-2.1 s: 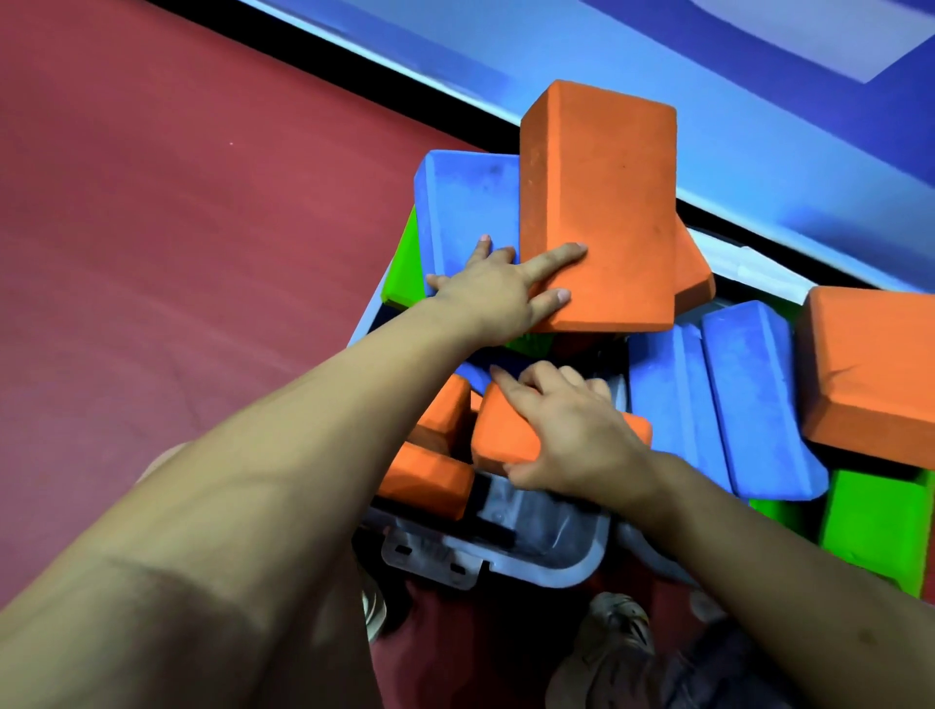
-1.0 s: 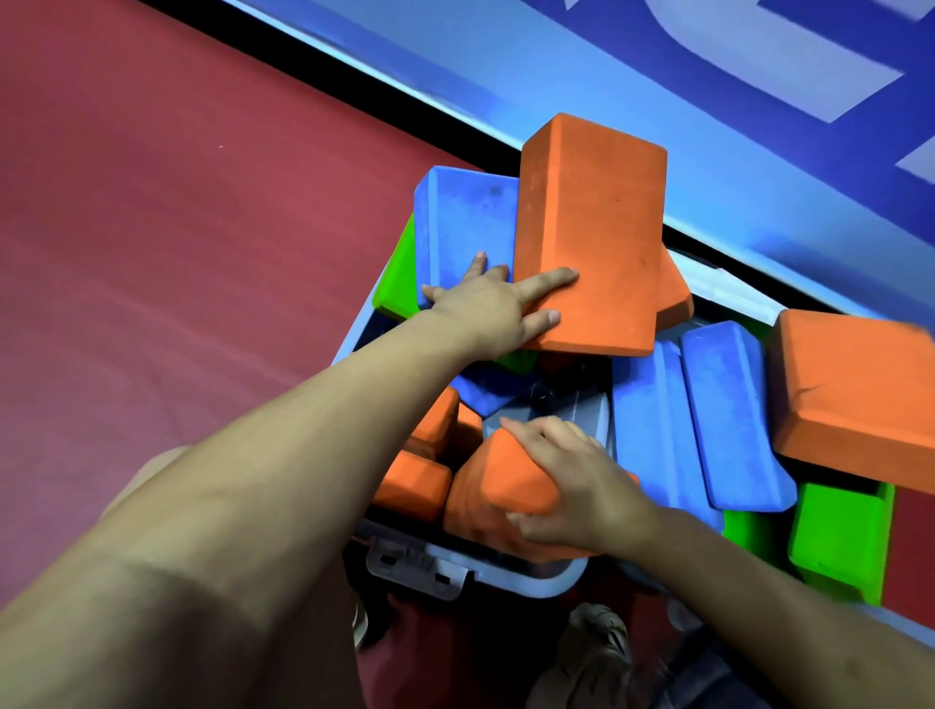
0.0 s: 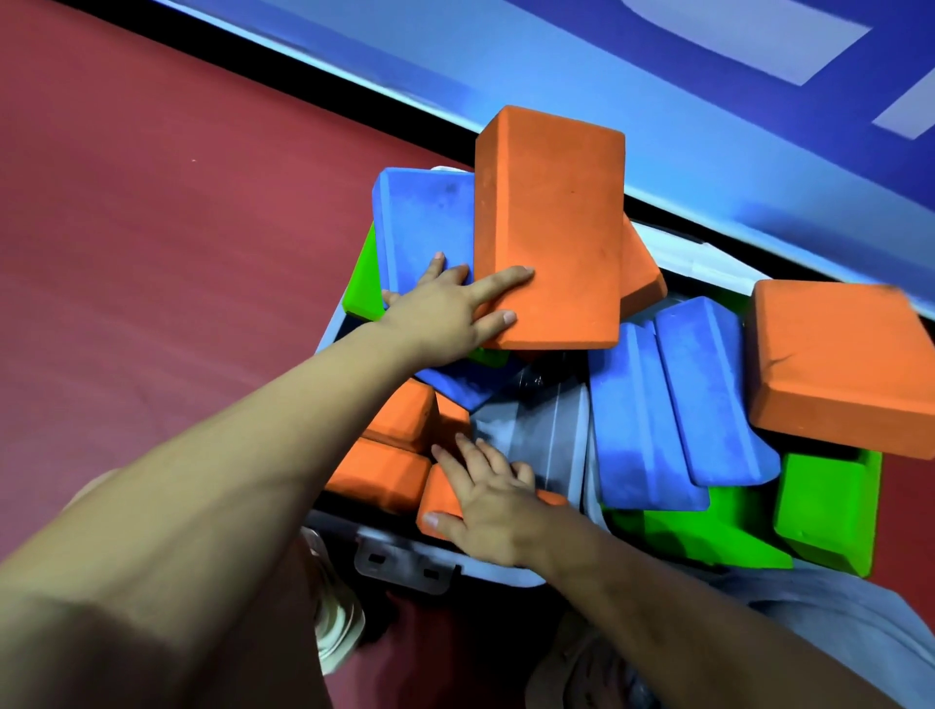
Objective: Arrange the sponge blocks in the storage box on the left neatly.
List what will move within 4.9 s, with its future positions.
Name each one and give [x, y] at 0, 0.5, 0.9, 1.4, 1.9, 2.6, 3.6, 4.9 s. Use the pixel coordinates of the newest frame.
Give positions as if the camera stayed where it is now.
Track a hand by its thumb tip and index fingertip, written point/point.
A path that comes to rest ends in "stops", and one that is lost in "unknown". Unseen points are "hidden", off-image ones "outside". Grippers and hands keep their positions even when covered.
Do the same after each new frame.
orange foam block: [475, 512] [472, 515] [476, 508] [495, 520] stops
orange foam block: [552, 230] [552, 230] [552, 230] [552, 230] [558, 232] [572, 234] [555, 395] [490, 447]
blue foam block: [430, 230] [430, 230] [430, 230] [430, 230] [430, 230] [442, 247] [479, 243] [484, 258]
left hand: [515, 310]/[523, 263] [515, 299]/[522, 254] [517, 305]/[525, 258] [517, 302]/[525, 255] [453, 244]/[423, 184] [441, 287]/[414, 288] [432, 280]/[408, 278] [446, 272]/[441, 277]
right hand: [426, 514]/[433, 443] [425, 531]/[430, 456] [431, 516]/[437, 445] [558, 311]/[516, 342] [545, 300]/[534, 318] [571, 293]/[553, 318] [588, 433]/[579, 306] [490, 444]/[495, 401]

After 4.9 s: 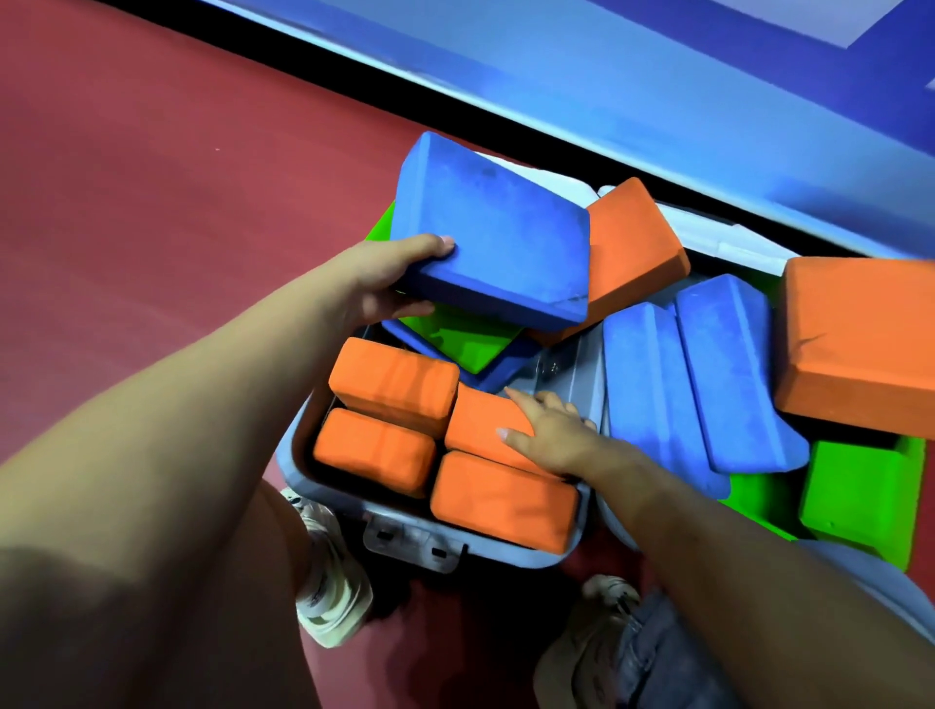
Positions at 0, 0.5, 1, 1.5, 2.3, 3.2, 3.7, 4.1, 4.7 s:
blue foam block: [494, 234] [528, 245] [632, 350] [600, 346] [539, 345] [530, 364] [518, 377] [520, 385] [534, 390]
green foam block: [456, 330] [456, 330] [456, 330] [456, 330] [437, 281] [434, 260] [439, 258] [437, 272] [425, 269]
left hand: [453, 248]/[449, 254] [430, 261]/[435, 285] [472, 359]/[470, 379] [395, 321]/[408, 335] [415, 286]/[354, 222] [450, 258]/[416, 173] [458, 254]/[430, 171] [459, 271]/[441, 184] [446, 263]/[425, 181]
right hand: [500, 426]/[506, 383] [689, 296]/[655, 317] [876, 528]/[747, 364] [640, 441]/[774, 281] [573, 364]/[556, 245] [550, 384]/[538, 283] [505, 398]/[520, 326] [500, 399]/[508, 322] [629, 229]/[702, 195]

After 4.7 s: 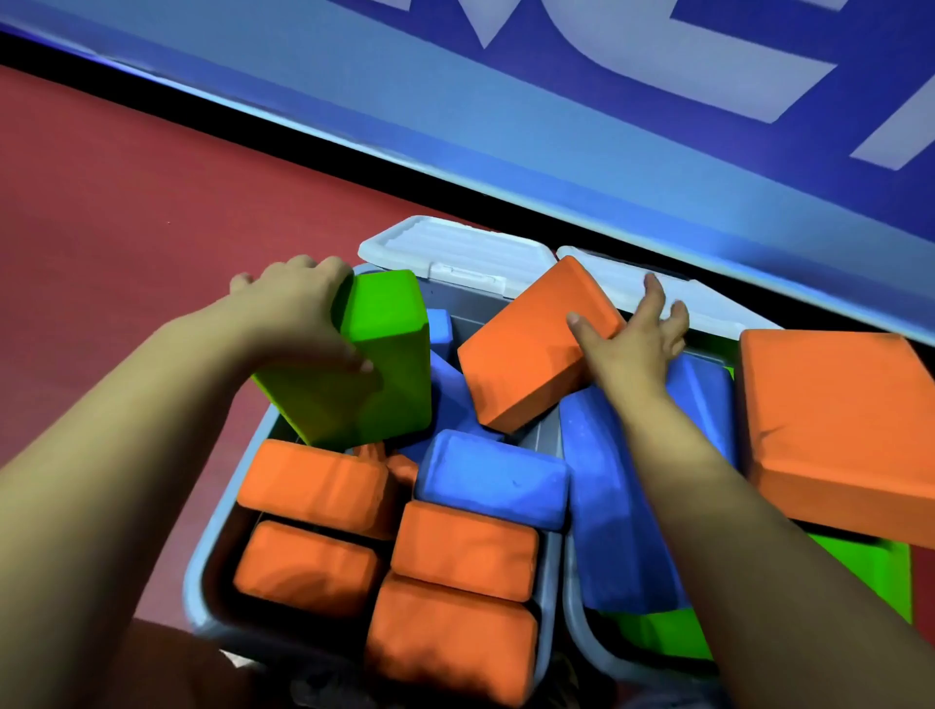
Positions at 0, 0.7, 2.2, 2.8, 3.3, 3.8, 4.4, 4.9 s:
green foam block: [358, 363] [328, 279] [249, 499] stops
orange foam block: [538, 345] [539, 346] [277, 236] [172, 212] [230, 202] [281, 233] [278, 226] [325, 219]
blue foam block: [450, 402] [450, 402] [450, 402] [423, 391] [476, 388] [476, 392] [473, 409] [446, 420]
left hand: [372, 364]/[351, 273] [339, 231]/[314, 106] [272, 222]/[238, 217] [215, 222]/[83, 132] [276, 220]/[164, 99] [327, 256]/[254, 126] [350, 262]/[287, 127] [345, 198]/[213, 162]
right hand: [574, 313]/[645, 276] [563, 345]/[619, 320] [462, 287]/[464, 299] [388, 378]/[377, 335] [504, 407]/[475, 321] [523, 424]/[491, 353] [451, 441]/[487, 376] [446, 287]/[430, 330]

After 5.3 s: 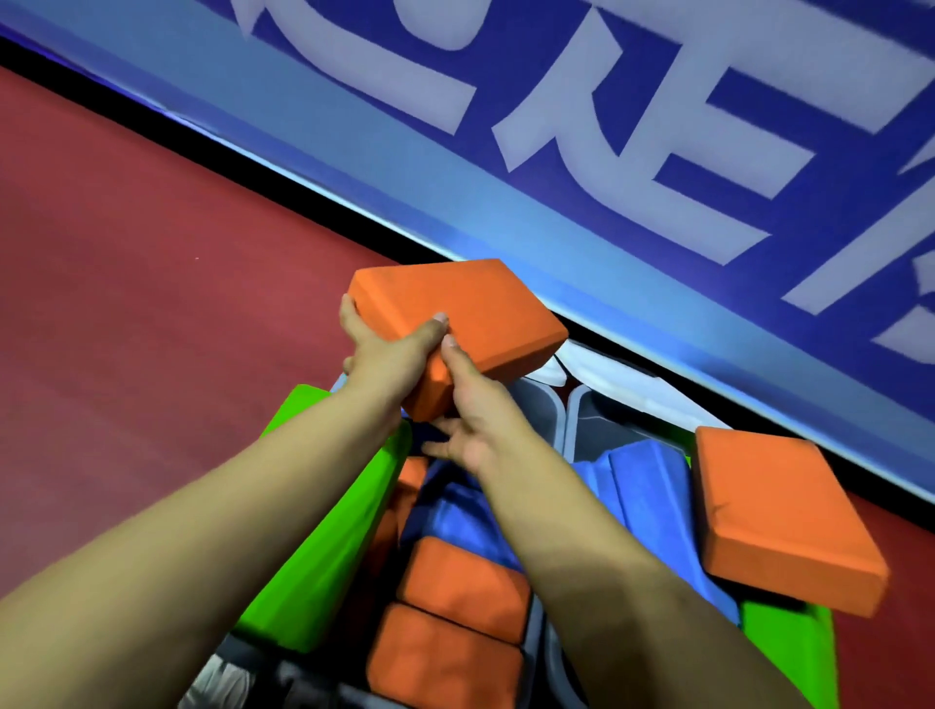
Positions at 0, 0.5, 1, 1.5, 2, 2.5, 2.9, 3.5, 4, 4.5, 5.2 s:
green foam block: [321, 534] [321, 534] [321, 534] [321, 534] [321, 534] [321, 534] [321, 534] [318, 511] [321, 545] [522, 376] [580, 395]
orange foam block: [459, 325] [477, 350] [502, 344] [514, 402] [496, 402] [499, 422] stops
left hand: [457, 312]/[353, 295] [457, 343]/[408, 346] [450, 312]/[450, 327] [415, 292]/[425, 323] [390, 301]/[399, 327] [396, 320]/[399, 344] [398, 332]/[399, 356] [359, 387]/[295, 364] [318, 420]/[292, 415] [396, 396]/[384, 365] [398, 441]/[388, 370]
right hand: [435, 335]/[425, 364] [533, 324]/[533, 350] [533, 380]/[531, 290] [516, 406]/[486, 368] [450, 392]/[440, 362] [467, 426]/[480, 379] [448, 410]/[476, 386] [401, 459]/[419, 460] [345, 538]/[392, 463] [505, 409]/[563, 361] [568, 421]/[617, 376]

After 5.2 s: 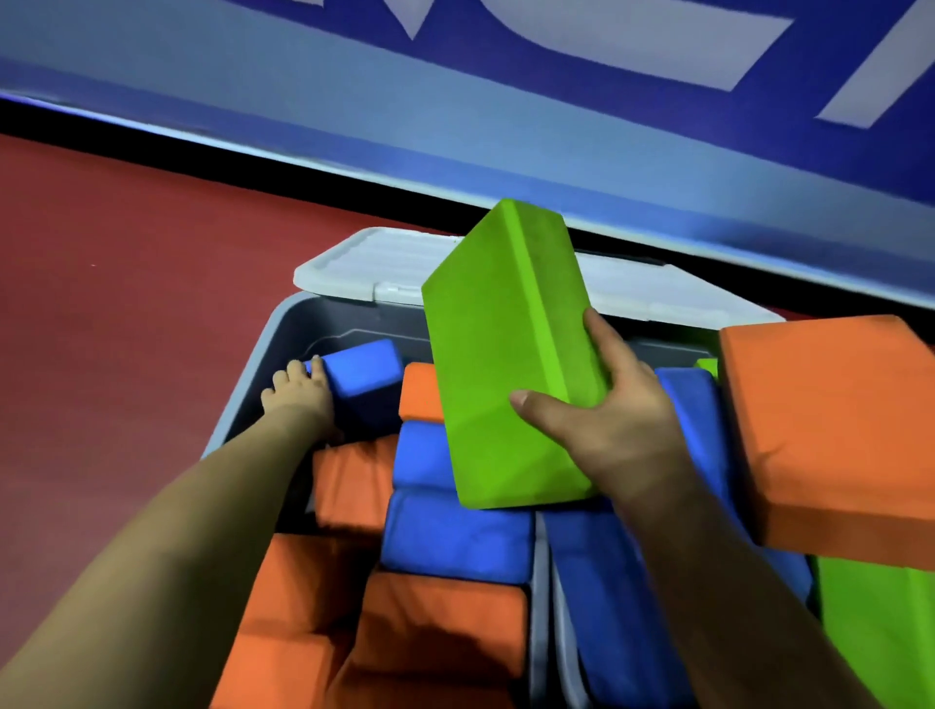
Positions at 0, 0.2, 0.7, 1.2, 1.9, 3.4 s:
green foam block: [514, 355] [528, 357] [519, 337] [488, 371] [584, 229] [494, 274]
blue foam block: [358, 380] [361, 381] [357, 383] [355, 391] [272, 328] [540, 543]
left hand: [345, 436]/[312, 352] [333, 426]/[310, 361] [326, 430]/[303, 369] [327, 444]/[302, 386] [141, 249]/[143, 221] [346, 473]/[344, 468]
right hand: [514, 392]/[582, 301] [522, 395]/[592, 304] [520, 384]/[589, 280] [481, 420]/[536, 316] [540, 328]/[650, 209] [505, 333]/[539, 277]

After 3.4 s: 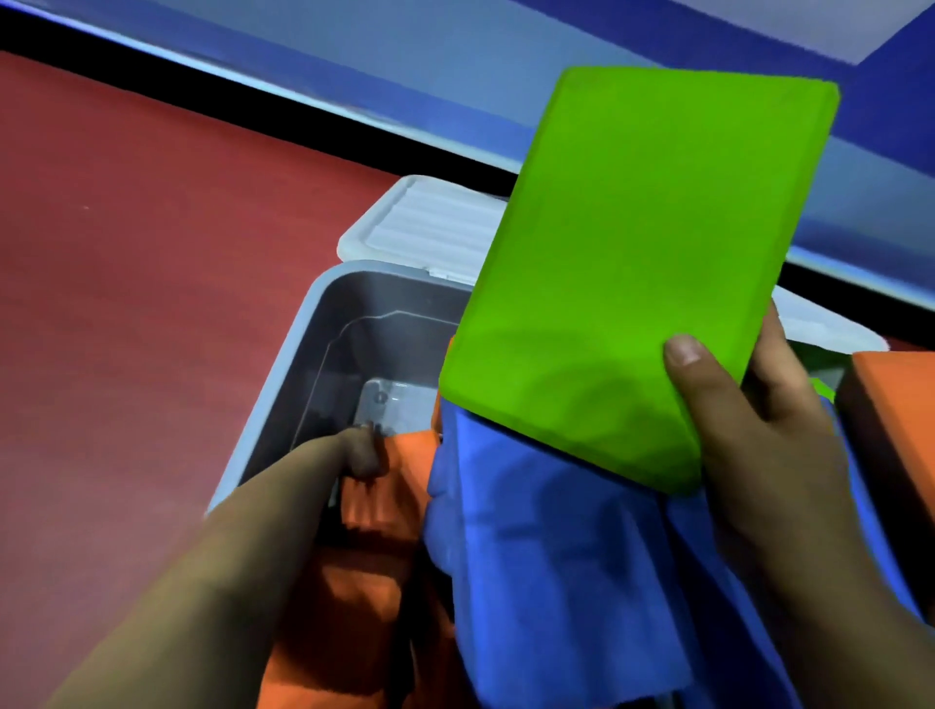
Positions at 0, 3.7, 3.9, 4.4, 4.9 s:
green foam block: [643, 270] hidden hidden [578, 437] [592, 412]
orange foam block: [389, 490] hidden hidden [334, 469] [339, 459]

